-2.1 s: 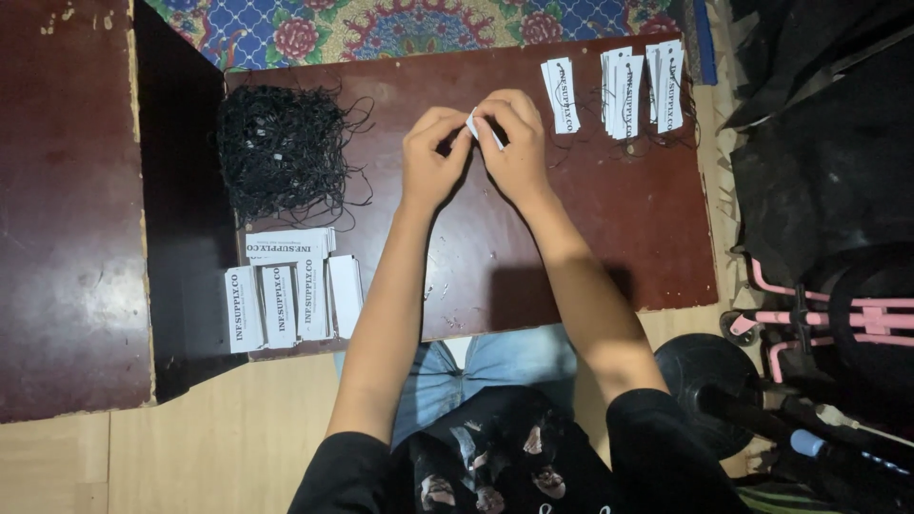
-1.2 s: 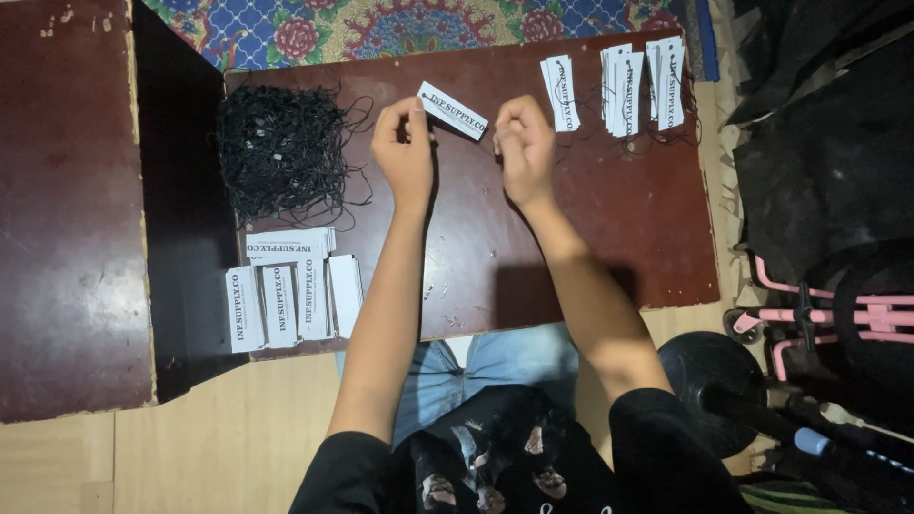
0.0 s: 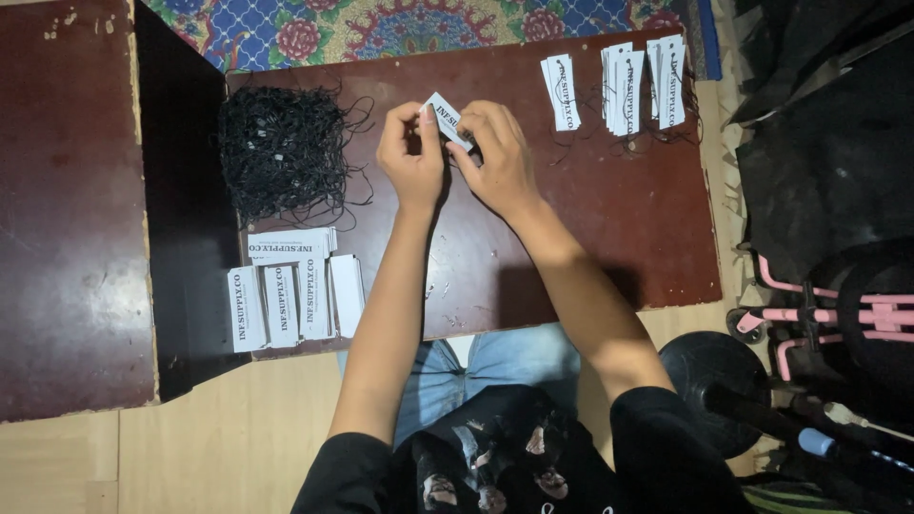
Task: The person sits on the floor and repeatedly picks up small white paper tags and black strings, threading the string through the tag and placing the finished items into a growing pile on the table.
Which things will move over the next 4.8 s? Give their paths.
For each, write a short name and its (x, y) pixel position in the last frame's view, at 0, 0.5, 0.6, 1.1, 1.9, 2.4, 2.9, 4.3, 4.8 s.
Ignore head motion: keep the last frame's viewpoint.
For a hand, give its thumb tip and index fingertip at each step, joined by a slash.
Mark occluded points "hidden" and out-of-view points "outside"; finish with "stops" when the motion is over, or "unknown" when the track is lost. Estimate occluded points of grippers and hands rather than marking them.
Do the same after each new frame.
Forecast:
white paper tag: (448, 121) (447, 108) (443, 107) (448, 110) (423, 109) (476, 71) (562, 82) (554, 85) (554, 85)
black string: (434, 117) (441, 110) (438, 110) (445, 113) (409, 98) (470, 68) (564, 84) hidden hidden
black string: hidden hidden hidden hidden hidden hidden hidden (362, 120) (395, 142)
left hand: (425, 113)/(429, 116) (440, 113)/(438, 112) (434, 112)/(434, 114) (442, 117)/(441, 119) (414, 111)/(406, 106) (431, 106)/(428, 98) (409, 107)/(402, 99) (466, 147)/(410, 107) (507, 160)/(504, 116)
right hand: (453, 139)/(462, 132) (463, 127)/(465, 121) (464, 129)/(469, 119) (459, 134)/(459, 127) (440, 143)/(438, 129) (487, 108)/(492, 99) (562, 117)/(572, 105) (515, 105)/(522, 103) (516, 106)/(522, 103)

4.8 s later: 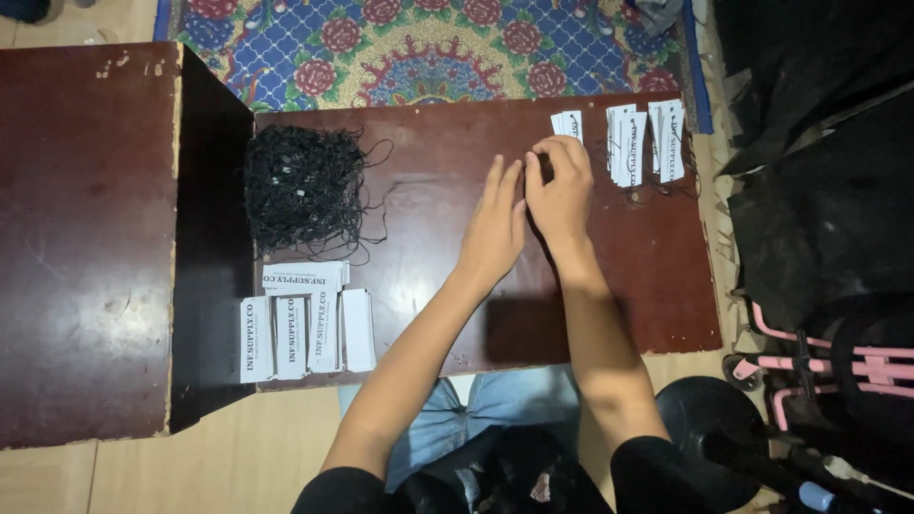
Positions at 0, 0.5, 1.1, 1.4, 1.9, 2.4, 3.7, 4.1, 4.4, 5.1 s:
white paper tag: (358, 328) (358, 328) (358, 328) (358, 328) (358, 328) (358, 328) (354, 335) (394, 238) (488, 171) (487, 180)
black string: (414, 181) (457, 194) (440, 188) (497, 201) (505, 180) (501, 180) (489, 190) (486, 193) (484, 195) (457, 171)
left hand: (519, 203)/(517, 162) (422, 194)/(403, 150) (383, 175)/(378, 150) (467, 173)/(474, 166) (500, 195)/(506, 170) (502, 188)/(507, 181) (494, 186)/(493, 183) (485, 183)/(487, 176) (475, 174)/(479, 171) (460, 167)/(467, 160)
right hand: (530, 154)/(535, 152) (483, 180)/(477, 168) (486, 192)/(477, 193) (530, 177)/(524, 171) (512, 180)/(511, 180) (508, 184)/(507, 175) (356, 309)/(343, 288) (420, 227)/(409, 219) (499, 174)/(504, 187) (480, 185)/(484, 179)

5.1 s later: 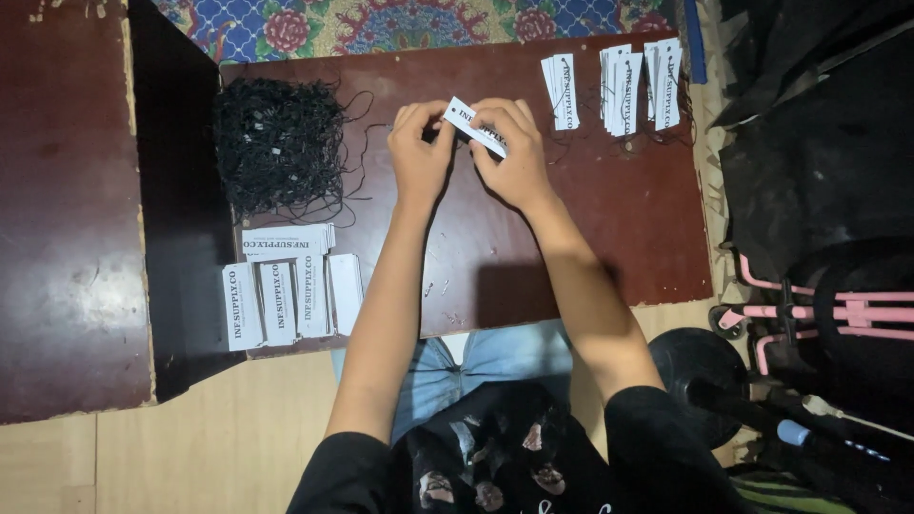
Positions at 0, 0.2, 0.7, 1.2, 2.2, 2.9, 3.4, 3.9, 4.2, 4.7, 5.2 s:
white paper tag: (476, 127) (477, 128) (485, 125) (498, 129) (468, 125) (576, 79) (563, 91) stops
black string: (444, 121) (446, 121) (466, 117) (481, 117) (455, 112) (577, 69) hidden hidden hidden hidden hidden
black string: hidden hidden hidden hidden hidden hidden (362, 139) (362, 139) (365, 134) (382, 150) (392, 156)
left hand: (447, 118)/(454, 109) (452, 116)/(455, 116) (467, 120)/(474, 112) (477, 122)/(486, 121) (438, 107)/(442, 101) (431, 104)/(445, 111) (450, 118)/(419, 86) (449, 119)/(422, 86) (447, 114)/(428, 86) (478, 125)/(455, 88) (454, 118)/(460, 100)
right hand: (469, 136)/(472, 128) (481, 137)/(464, 113) (477, 123)/(473, 114) (489, 117)/(487, 122) (455, 143)/(471, 124) (563, 92)/(579, 82) (515, 103)/(525, 92) (506, 112)/(510, 104) (501, 115)/(505, 107) (499, 115)/(501, 112) (484, 126)/(479, 119)

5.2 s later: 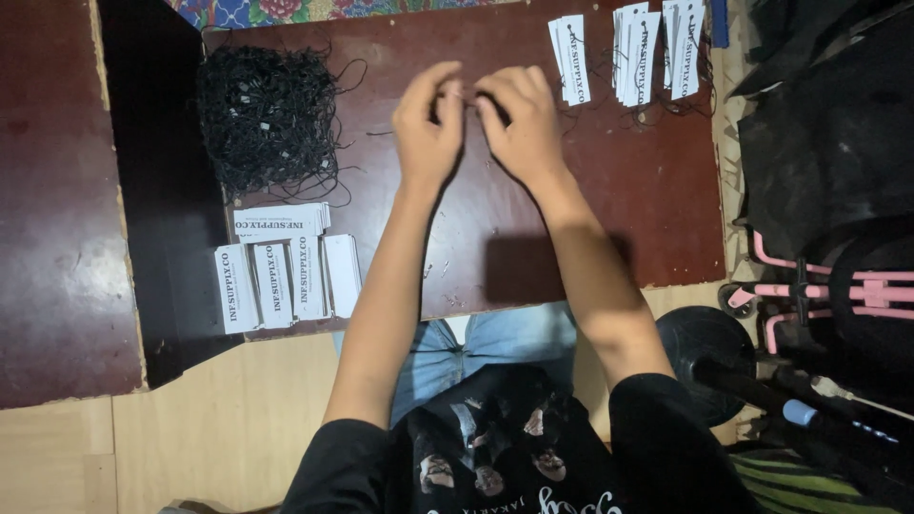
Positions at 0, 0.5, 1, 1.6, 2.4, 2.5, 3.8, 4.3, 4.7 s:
white paper tag: (341, 274) (341, 274) (341, 274) (341, 274) (341, 274) (341, 274) (333, 243) (482, 63) (468, 82)
black string: (386, 131) (445, 127) (477, 91) (446, 99) (438, 111) (433, 115) (458, 142) stops
left hand: (452, 89)/(457, 68) (425, 72)/(431, 69) (473, 92)/(470, 130) (429, 75)/(437, 78) (413, 73)/(424, 76) (406, 71)/(416, 65) (441, 79)/(446, 73) (452, 81)/(457, 73) (452, 87)/(460, 76)
right hand: (485, 97)/(478, 89) (451, 128)/(463, 125) (491, 97)/(485, 101) (461, 111)/(459, 103) (463, 124)/(453, 122) (457, 137)/(445, 130) (333, 238)/(324, 231) (503, 74)/(477, 49) (472, 85)/(463, 55)

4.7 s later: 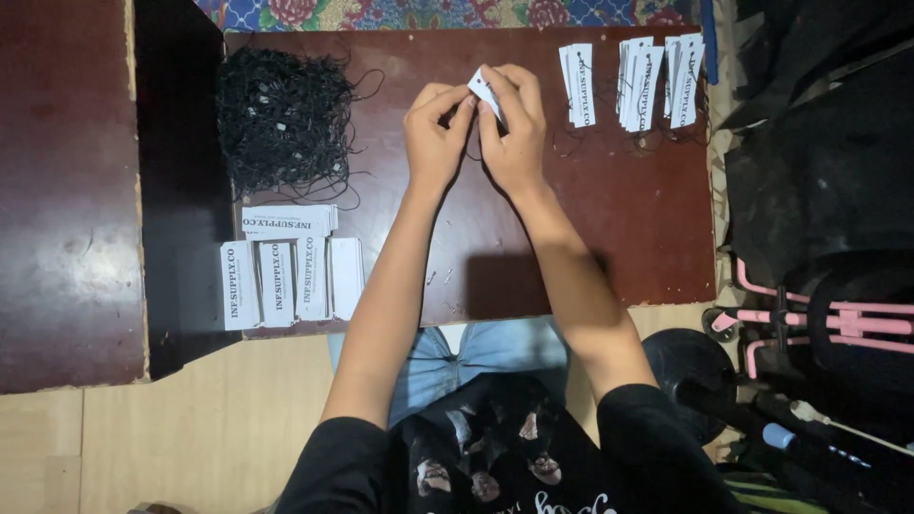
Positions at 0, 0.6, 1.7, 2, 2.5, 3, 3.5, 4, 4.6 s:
white paper tag: (487, 96) (489, 104) (494, 116) (493, 117) (503, 114) (502, 110) (477, 110) (465, 96) (584, 60)
black string: (470, 151) (471, 152) (475, 155) (474, 156) (478, 155) (487, 112) (479, 96) (455, 94) (587, 54)
left hand: (469, 99)/(477, 89) (468, 96)/(478, 88) (473, 107)/(482, 103) (476, 107)/(479, 111) (482, 103)/(488, 99) (483, 110)/(495, 105) (445, 89)/(455, 92) (430, 83)/(433, 74) (434, 82)/(443, 78)
right hand: (489, 98)/(483, 70) (485, 100)/(479, 90) (486, 108)/(484, 92) (485, 109)/(483, 92) (497, 104)/(493, 89) (499, 99)/(494, 102) (514, 106)/(509, 109) (467, 121)/(483, 104) (577, 80)/(587, 75)

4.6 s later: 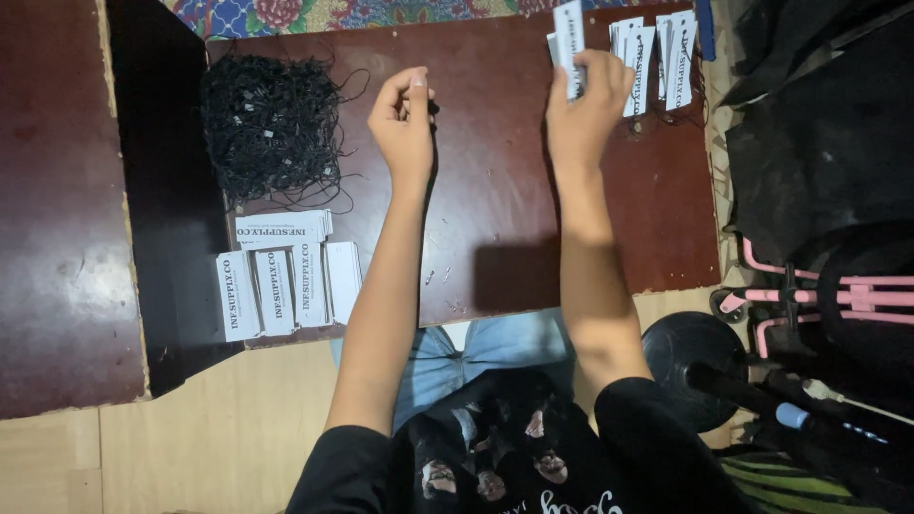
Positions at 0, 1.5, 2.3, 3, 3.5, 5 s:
white paper tag: (341, 281) (341, 281) (341, 281) (341, 281) (341, 281) (486, 93)
black string: hidden (381, 95) (433, 104) (386, 119) (382, 125) (380, 125)
left hand: (417, 78)/(426, 74) (458, 116)/(473, 70) (390, 89)/(389, 64) (470, 102)/(481, 85) (461, 100)/(466, 102) (454, 94)/(456, 97)
right hand: (564, 67)/(573, 61) (491, 89)/(490, 83) (461, 108)/(452, 84) (485, 92)/(485, 96) (471, 101)/(465, 110) (480, 89)/(484, 88)

